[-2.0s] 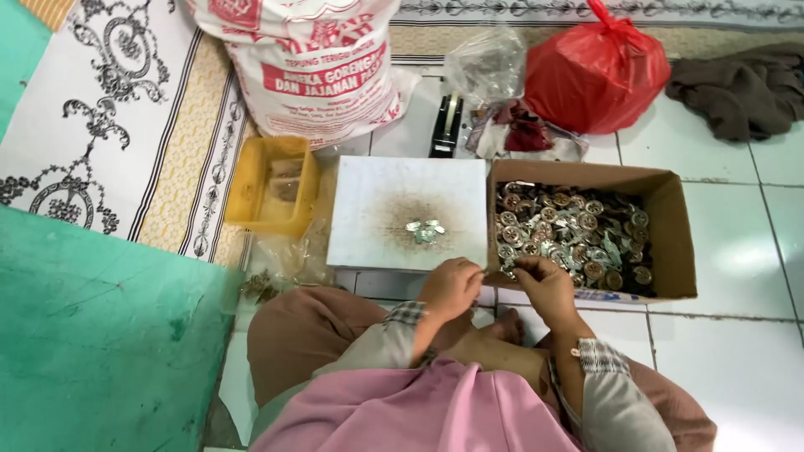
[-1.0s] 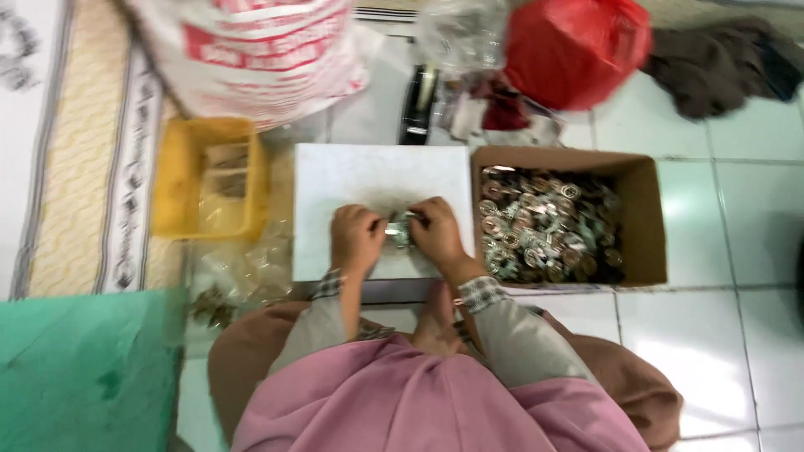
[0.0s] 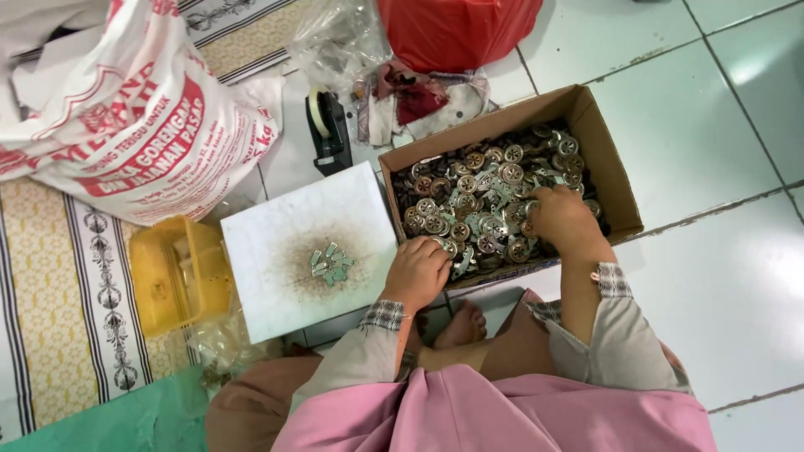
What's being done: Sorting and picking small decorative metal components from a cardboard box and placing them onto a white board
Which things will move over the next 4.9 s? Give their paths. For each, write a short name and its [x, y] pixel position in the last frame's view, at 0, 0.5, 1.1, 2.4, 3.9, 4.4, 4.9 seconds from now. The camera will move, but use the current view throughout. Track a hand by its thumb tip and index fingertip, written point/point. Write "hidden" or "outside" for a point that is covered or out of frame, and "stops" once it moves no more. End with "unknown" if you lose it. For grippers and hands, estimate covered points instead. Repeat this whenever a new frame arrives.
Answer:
small silver metal tag: hidden hidden hidden [455, 256] [354, 307] [313, 275] [312, 274]
small silver metal tag: hidden hidden hidden [471, 245] [368, 306] [333, 264] [335, 259]
left hand: [451, 261]/[445, 258] [466, 259]/[463, 247] [476, 256]/[481, 233] [465, 264]/[463, 242] [355, 312]/[354, 302] [315, 281]/[315, 272] [313, 280]/[307, 268]
right hand: [536, 212]/[537, 196] [487, 227]/[477, 217] [510, 214]/[503, 201] [477, 253]/[471, 247] [367, 304]/[364, 297] [336, 266]/[335, 262] [337, 265]/[335, 259]

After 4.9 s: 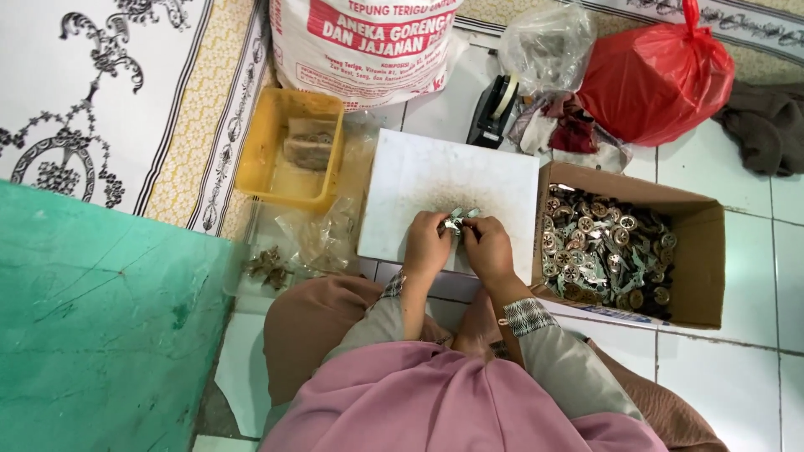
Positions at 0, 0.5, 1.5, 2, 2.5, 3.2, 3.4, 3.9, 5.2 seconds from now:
left hand: [448, 229]/[447, 216] [462, 248]/[466, 240] [587, 289]/[585, 276] [572, 276]/[573, 259] [580, 281]/[589, 266] [575, 276]/[584, 258] [578, 281]/[580, 269] [575, 279]/[581, 261] [572, 286]/[581, 268]
right hand: [465, 228]/[464, 222] [505, 256]/[501, 246] [593, 276]/[592, 264] [602, 276]/[605, 268] [589, 271]/[584, 261] [584, 282]/[579, 268] [580, 280]/[578, 272] [583, 279]/[584, 271] [592, 281]/[585, 273]

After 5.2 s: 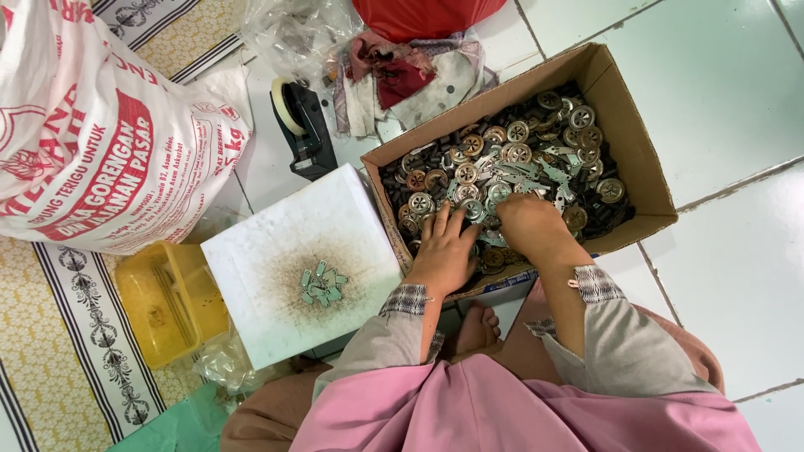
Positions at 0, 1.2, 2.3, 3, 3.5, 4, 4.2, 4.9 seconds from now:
small silver metal tag: hidden hidden hidden [374, 324] [306, 312] hidden hidden hidden
small silver metal tag: hidden hidden hidden [429, 263] [320, 301] hidden hidden hidden
left hand: [475, 261]/[477, 232] [472, 254]/[469, 228] [466, 222]/[463, 219] [375, 323]/[370, 326] [306, 319]/[303, 320] [402, 360]/[399, 357] [416, 354]/[414, 344] [426, 442]/[405, 397]
right hand: [512, 224]/[504, 217] [499, 228]/[501, 218] [501, 216]/[499, 214] [436, 268]/[428, 259] [328, 301]/[318, 297] [414, 330]/[404, 316] [432, 321]/[437, 312] [421, 432]/[440, 409]

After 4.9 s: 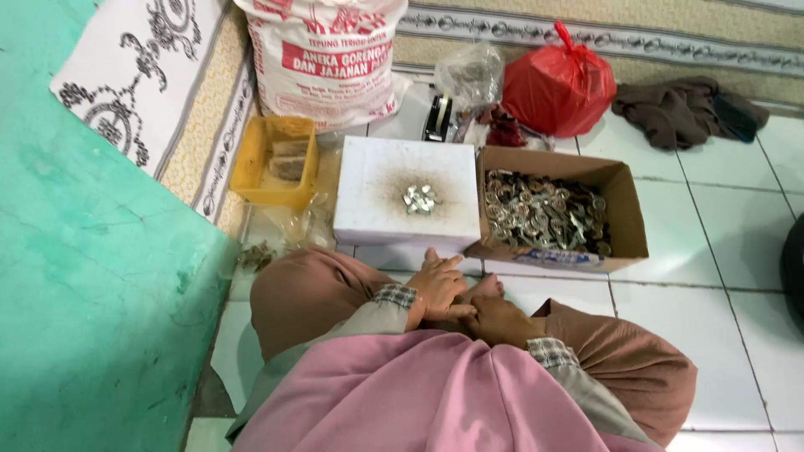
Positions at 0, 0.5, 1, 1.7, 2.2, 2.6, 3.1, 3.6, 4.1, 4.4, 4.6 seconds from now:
left hand: [475, 313]/[458, 291] [433, 352]/[409, 340] [437, 312]/[413, 302] [536, 237]/[529, 235] [531, 235]/[524, 227] [530, 235]/[525, 229] [531, 234]/[526, 226] [531, 231]/[529, 215] [528, 231]/[527, 218] [524, 232]/[522, 224] [521, 228]/[523, 223]
right hand: [466, 313]/[476, 314] [431, 344]/[446, 335] [433, 323]/[442, 319] [562, 216]/[560, 207] [556, 225]/[553, 218] [558, 236]/[547, 240] [547, 237]/[536, 240] [540, 234]/[529, 241] [555, 226]/[550, 216] [539, 235]/[538, 239] [540, 232]/[539, 237]

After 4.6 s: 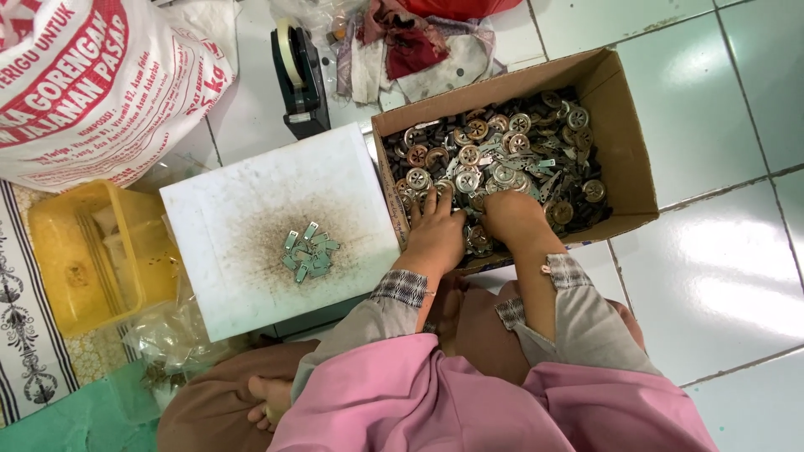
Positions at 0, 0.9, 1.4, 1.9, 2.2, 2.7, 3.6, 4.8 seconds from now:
small silver metal tag: hidden hidden hidden hidden [396, 274] [302, 250] [311, 240] hidden
small silver metal tag: hidden hidden hidden [475, 195] [431, 226] [329, 244] [332, 246] hidden
left hand: [459, 236]/[464, 218] [452, 228]/[453, 223] [448, 228]/[450, 228] [463, 224]/[457, 226] [397, 276]/[395, 266] [299, 256]/[297, 249] [307, 251]/[305, 244] [479, 242]/[468, 235]
right hand: [493, 214]/[493, 215] [477, 200]/[477, 192] [471, 196]/[476, 188] [479, 205]/[483, 200] [439, 233]/[436, 222] [342, 250]/[339, 246] [347, 248]/[340, 241] [528, 192]/[517, 187]

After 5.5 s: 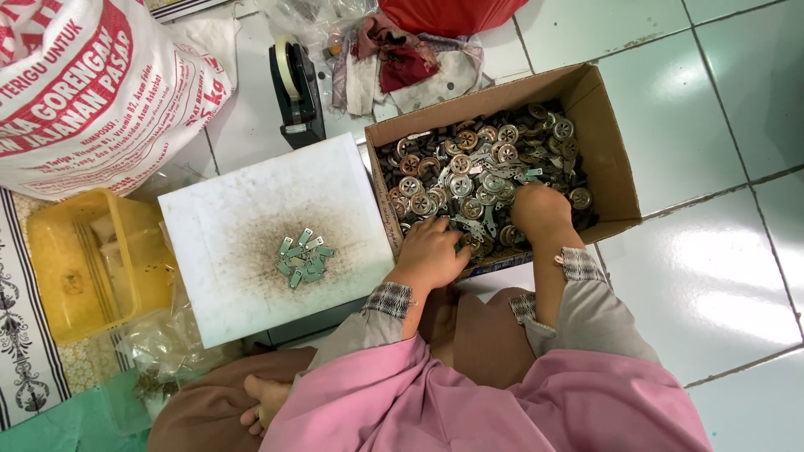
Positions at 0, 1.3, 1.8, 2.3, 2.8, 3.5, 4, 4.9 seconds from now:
left hand: [470, 247]/[459, 239] [471, 248]/[460, 240] [472, 248]/[463, 242] [475, 281]/[457, 270] [460, 287]/[458, 275] [458, 283]/[456, 280] stops
right hand: [522, 208]/[530, 208] [506, 199]/[493, 178] [471, 205]/[456, 190] [444, 223]/[436, 197] [458, 216]/[456, 207] [451, 229]/[453, 212] [462, 203]/[474, 178] [468, 197]/[483, 181]

